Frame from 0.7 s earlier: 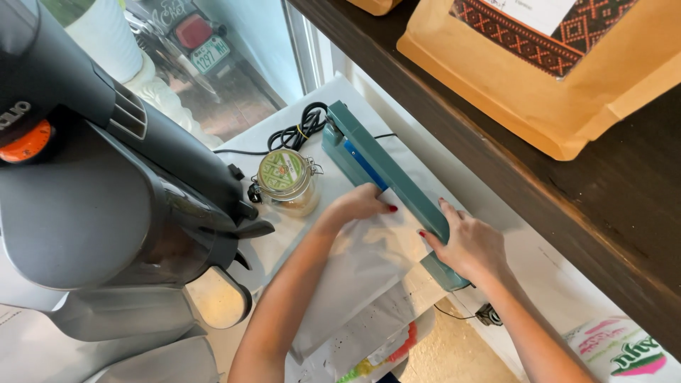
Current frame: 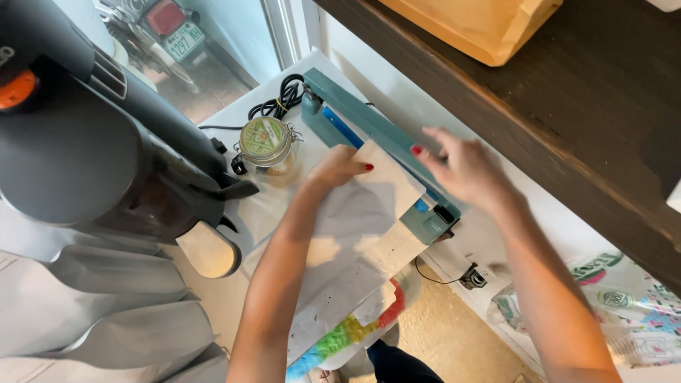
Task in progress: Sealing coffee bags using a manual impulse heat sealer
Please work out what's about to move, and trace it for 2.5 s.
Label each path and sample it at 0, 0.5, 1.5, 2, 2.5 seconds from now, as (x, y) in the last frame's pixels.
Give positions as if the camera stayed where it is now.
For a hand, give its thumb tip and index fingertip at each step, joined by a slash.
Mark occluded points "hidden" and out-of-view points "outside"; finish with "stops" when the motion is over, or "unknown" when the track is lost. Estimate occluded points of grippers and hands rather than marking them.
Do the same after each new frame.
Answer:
white coffee bag: (356, 218) (352, 258) (294, 289) (287, 302) (317, 350)
teal impulse heat sealer: (383, 151) (387, 164) (374, 169) stops
left hand: (371, 168)/(361, 167) (365, 224)/(357, 219) (275, 276)/(277, 282) (263, 307)/(270, 295) outside/(319, 372)
right hand: (418, 155)/(422, 136) (438, 183)/(435, 149) (296, 246)/(291, 260) (321, 256)/(319, 252) (378, 330)/(388, 335)

